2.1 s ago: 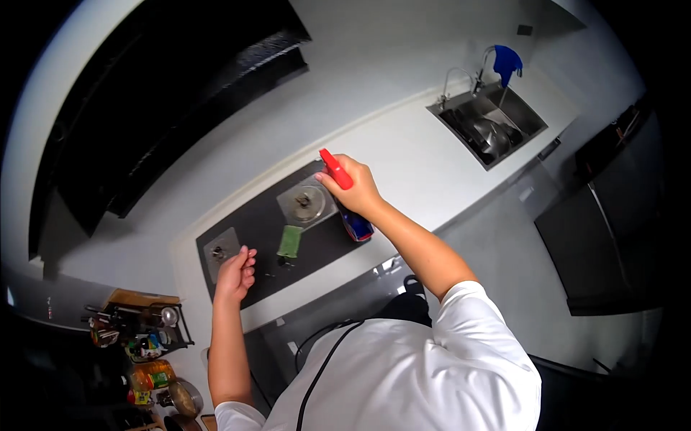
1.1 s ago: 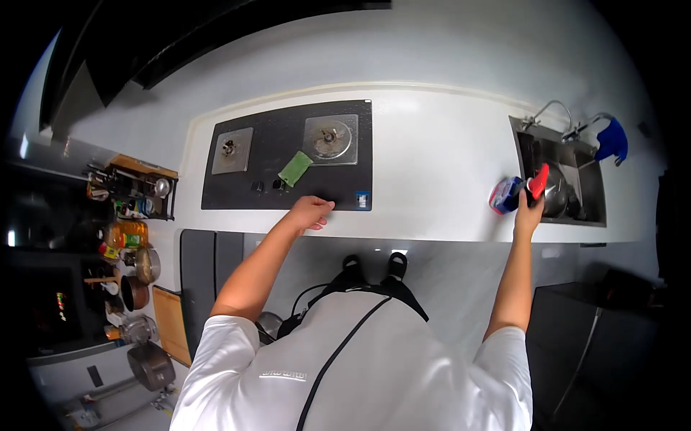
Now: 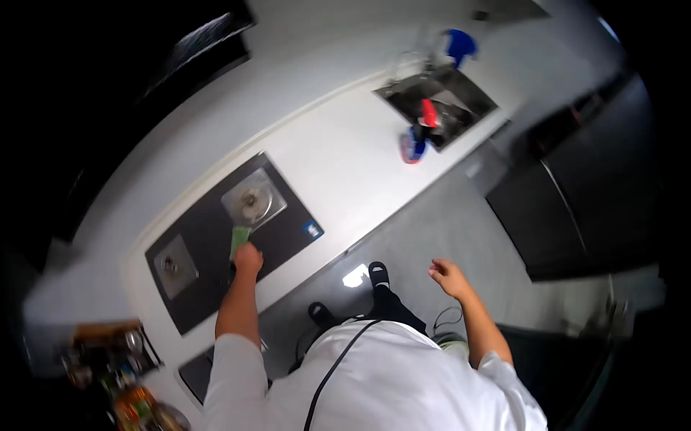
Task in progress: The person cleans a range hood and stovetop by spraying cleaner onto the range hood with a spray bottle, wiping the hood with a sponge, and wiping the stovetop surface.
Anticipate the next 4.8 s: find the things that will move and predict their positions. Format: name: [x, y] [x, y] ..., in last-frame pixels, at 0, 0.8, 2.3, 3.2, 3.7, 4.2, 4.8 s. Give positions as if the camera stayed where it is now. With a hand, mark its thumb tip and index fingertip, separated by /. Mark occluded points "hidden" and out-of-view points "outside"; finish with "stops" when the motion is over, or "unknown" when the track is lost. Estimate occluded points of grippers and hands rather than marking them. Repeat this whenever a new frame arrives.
green scouring sponge: [239, 241] [270, 197] outside hidden hidden hidden hidden
left hand: [259, 252]/[252, 250] [263, 189]/[266, 186] [180, 308]/[190, 310] [181, 294]/[191, 296] [185, 306]/[195, 305] [172, 306]/[181, 305] [158, 332]/[167, 330]
right hand: [430, 270]/[434, 259] [272, 210]/[257, 170] unknown

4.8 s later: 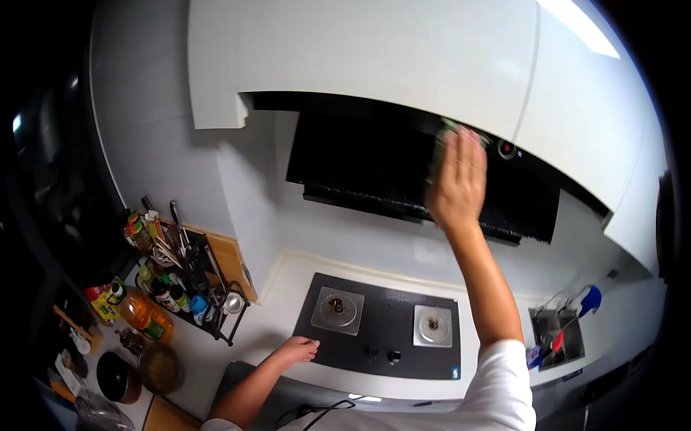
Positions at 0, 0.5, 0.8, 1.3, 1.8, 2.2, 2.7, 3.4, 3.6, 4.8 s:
green scouring sponge: [449, 145] [270, 107] [482, 154] [583, 209] [585, 210] [587, 211] [586, 210] [587, 212] [587, 211] hidden
left hand: [318, 342]/[316, 346] [301, 339]/[302, 344] [312, 310]/[309, 301] [483, 201]/[495, 167] [511, 200]/[518, 164] [509, 182]/[514, 152] [502, 181]/[512, 153] [511, 181]/[526, 158] [504, 175]/[521, 154] [511, 153]/[502, 170]
right hand: [443, 168]/[450, 133] [288, 142]/[280, 108] [481, 180]/[485, 146] [576, 218]/[591, 198] unknown

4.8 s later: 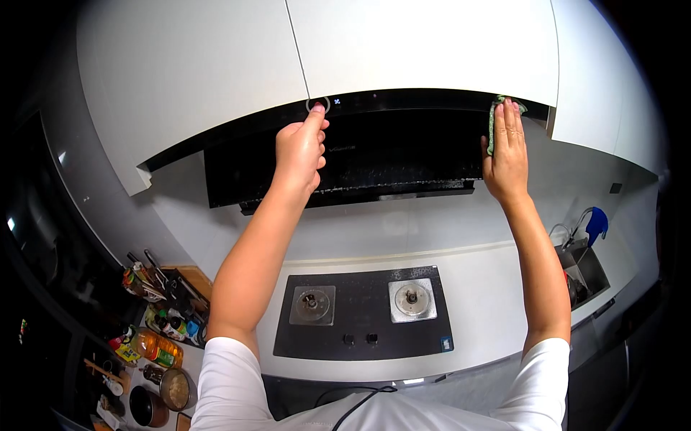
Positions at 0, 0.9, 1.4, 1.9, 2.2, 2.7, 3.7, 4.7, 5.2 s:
green scouring sponge: hidden [496, 119] [494, 119] [493, 118] [456, 113] [231, 137] [146, 170] [451, 102] [512, 111]
left hand: [321, 106]/[326, 127] [336, 127]/[333, 133] [356, 138]/[341, 106] [346, 180]/[339, 161] [338, 237]/[333, 220] [295, 302]/[292, 292] [245, 345]/[242, 340] [299, 360]/[297, 355] [299, 354]/[296, 348]

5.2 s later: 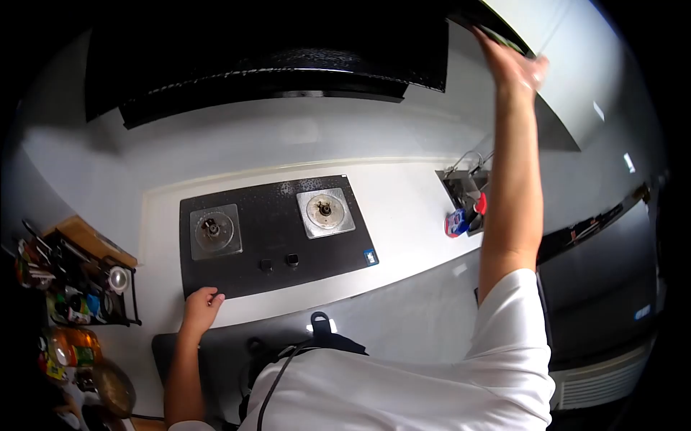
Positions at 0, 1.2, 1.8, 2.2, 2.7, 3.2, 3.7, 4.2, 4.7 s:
green scouring sponge: [501, 40] [506, 43] outside hidden hidden hidden hidden hidden hidden
left hand: [221, 298]/[214, 291] [232, 303]/[224, 299] [191, 341]/[184, 339] [180, 318]/[173, 313] [162, 359]/[156, 356] [148, 376]/[141, 369] [74, 253]/[72, 245] [122, 13]/outside [64, 55]/[73, 39]
right hand: [541, 54]/[495, 21] [531, 38]/[495, 13] outside outside [91, 21]/[93, 19] unknown

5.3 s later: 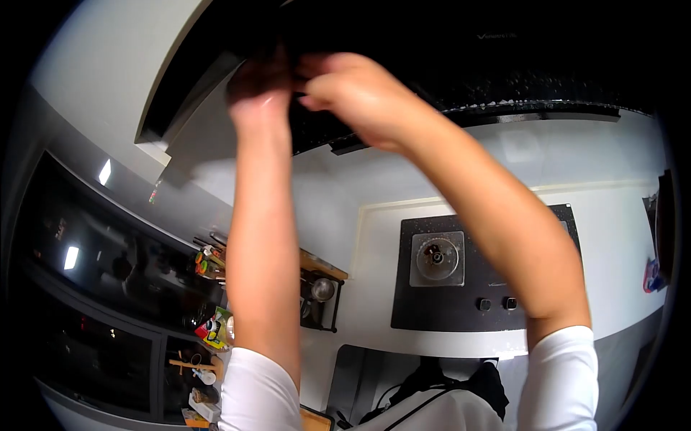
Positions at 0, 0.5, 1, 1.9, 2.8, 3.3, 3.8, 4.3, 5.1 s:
left hand: [247, 60]/[252, 37] [258, 45]/[270, 23] [284, 23]/[292, 5] outside outside outside outside outside unknown
right hand: [310, 96]/[298, 71] [410, 71]/[393, 34] [458, 52]/[438, 21] [509, 82]/[479, 42] [535, 111]/[507, 66] [578, 134]/[555, 93] [625, 173]/[605, 120] [632, 170]/[614, 118] [639, 213]/[624, 168]

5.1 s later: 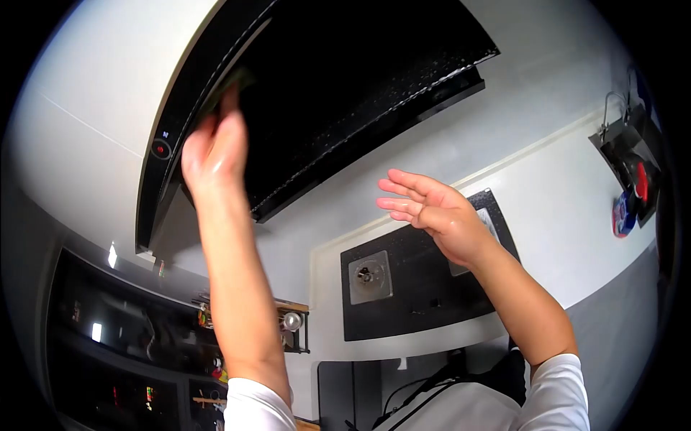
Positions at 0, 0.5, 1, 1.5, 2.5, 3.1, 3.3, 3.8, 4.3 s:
green scouring sponge: [232, 86] [280, 31] outside outside hidden outside outside outside outside
left hand: [201, 103]/[206, 78] [240, 44]/[246, 24] [302, 2]/outside outside outside outside outside outside outside
right hand: [415, 210]/[395, 171] [483, 169]/[452, 137] [507, 146]/[477, 121] [525, 140]/[499, 116] [550, 183]/[523, 144] [537, 189]/[506, 155] [535, 197]/[501, 157] [529, 197]/[499, 166] [493, 23]/[453, 2]

